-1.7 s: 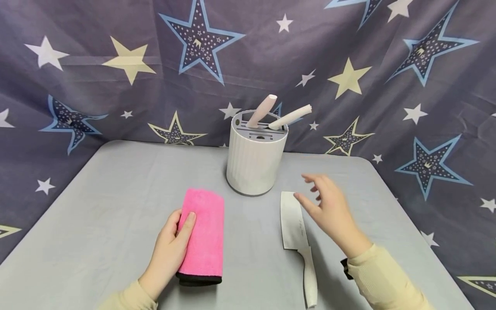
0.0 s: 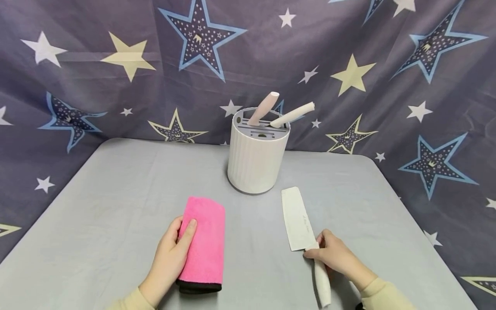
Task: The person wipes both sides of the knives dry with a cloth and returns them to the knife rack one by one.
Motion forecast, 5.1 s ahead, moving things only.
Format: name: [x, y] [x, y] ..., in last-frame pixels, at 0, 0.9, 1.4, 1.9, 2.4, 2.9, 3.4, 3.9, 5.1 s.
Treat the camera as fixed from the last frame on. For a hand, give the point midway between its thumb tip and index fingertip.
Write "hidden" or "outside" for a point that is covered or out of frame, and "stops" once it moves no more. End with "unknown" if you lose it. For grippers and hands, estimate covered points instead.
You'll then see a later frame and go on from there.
pink cloth with black trim: [203, 244] [198, 233] [202, 229] [212, 220] [230, 208] [238, 212] [232, 217] [230, 221] [226, 216]
white cleaver: [303, 237] [313, 231] [298, 235] [278, 244] [268, 250] [258, 244] [251, 233] [250, 231] [256, 237]
left hand: [191, 217] [191, 208] [196, 207] [207, 206] [219, 211] [235, 214] [235, 219] [233, 231] [226, 225]
right hand: [304, 250] [316, 235] [304, 238] [286, 244] [276, 249] [264, 240] [258, 231] [257, 232] [260, 236]

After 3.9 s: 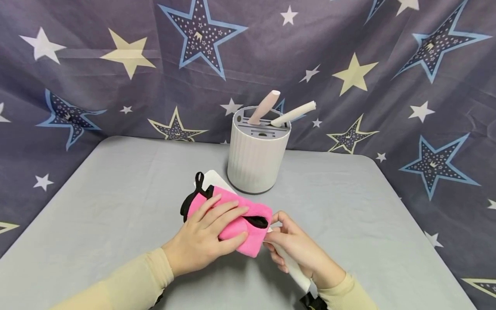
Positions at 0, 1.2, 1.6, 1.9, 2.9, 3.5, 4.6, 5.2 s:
pink cloth with black trim: [230, 220] [226, 216] [220, 209] [215, 205] [202, 196] [211, 209] [232, 231] [230, 227]
white cleaver: [250, 231] [256, 237] [256, 237] [256, 239] [261, 245] [258, 243] [253, 233] [253, 234]
left hand: [233, 231] [225, 225] [219, 217] [214, 213] [206, 206] [216, 219] [239, 245] [235, 239]
right hand: [257, 232] [260, 236] [262, 238] [263, 240] [270, 245] [267, 243] stops

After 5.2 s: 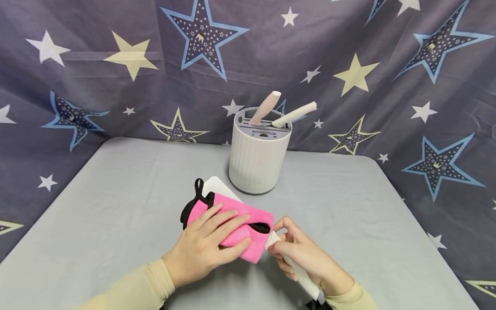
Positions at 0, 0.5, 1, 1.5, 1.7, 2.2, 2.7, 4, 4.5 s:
pink cloth with black trim: [230, 226] [222, 217] [211, 206] [199, 193] [200, 194] [214, 204] [226, 218] [197, 189] [195, 189]
white cleaver: [253, 234] [257, 240] [257, 243] [258, 242] [258, 240] [256, 230] [249, 222] [259, 200] [249, 196]
left hand: [235, 238] [226, 226] [215, 214] [205, 200] [206, 200] [222, 213] [235, 227] [180, 177] [174, 173]
right hand: [264, 242] [265, 244] [265, 246] [267, 244] [267, 243] [265, 234] [263, 228] [268, 210] [260, 206]

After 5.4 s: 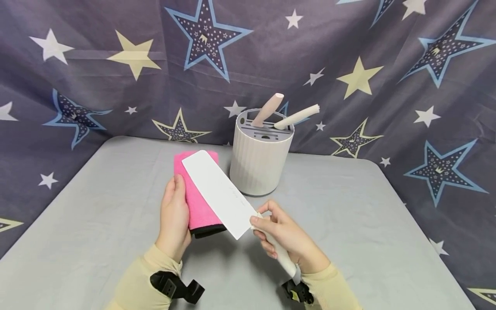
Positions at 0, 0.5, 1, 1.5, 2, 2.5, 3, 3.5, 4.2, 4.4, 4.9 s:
pink cloth with black trim: [199, 195] [204, 202] [209, 206] [218, 211] [236, 225] [236, 227] [225, 217] [204, 200] [189, 195] [196, 198] [213, 208]
white cleaver: [235, 213] [234, 212] [233, 211] [234, 207] [241, 198] [241, 199] [242, 205] [246, 209] [248, 214] [247, 213] [244, 207]
left hand: [180, 172] [185, 178] [190, 182] [200, 185] [219, 196] [218, 198] [205, 190] [182, 178] [169, 176] [177, 179] [194, 182]
right hand: [247, 218] [245, 218] [244, 217] [244, 214] [249, 207] [248, 212] [252, 214] [257, 215] [259, 217] [259, 217] [254, 213]

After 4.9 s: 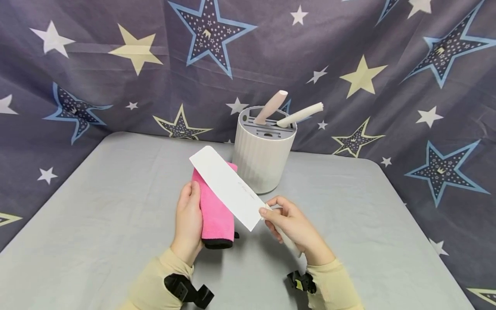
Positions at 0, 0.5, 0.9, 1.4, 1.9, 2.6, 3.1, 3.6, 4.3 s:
pink cloth with black trim: [215, 206] [235, 223] [243, 231] [241, 230] [234, 217] [218, 201] [237, 214] [237, 218] [250, 235]
white cleaver: [246, 205] [243, 196] [242, 191] [242, 183] [244, 180] [242, 184] [242, 178] [241, 177] [245, 171]
left hand: [196, 180] [217, 192] [224, 196] [224, 199] [216, 195] [195, 179] [224, 192] [227, 195] [239, 209]
right hand: [255, 211] [253, 206] [252, 206] [256, 203] [251, 204] [248, 202] [244, 203] [242, 203] [246, 187]

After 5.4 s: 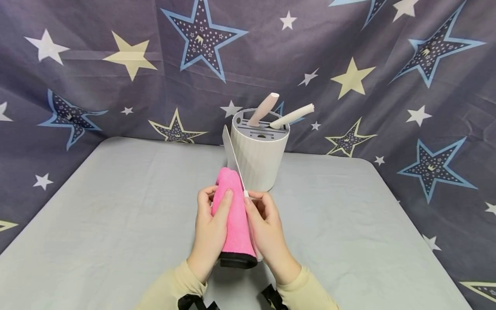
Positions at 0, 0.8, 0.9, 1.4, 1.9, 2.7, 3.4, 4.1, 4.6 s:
pink cloth with black trim: [234, 218] [245, 245] [247, 246] [248, 248] [239, 237] [237, 235] [223, 224] [221, 221] [220, 219]
white cleaver: [239, 176] [242, 175] [242, 175] [242, 173] [237, 174] [246, 166] [252, 162] [244, 167] [243, 169]
left hand: [220, 190] [234, 212] [235, 214] [235, 216] [224, 205] [219, 203] [200, 195] [199, 192] [203, 192]
right hand: [238, 196] [244, 190] [244, 189] [243, 187] [238, 191] [247, 188] [257, 181] [240, 193] [234, 195]

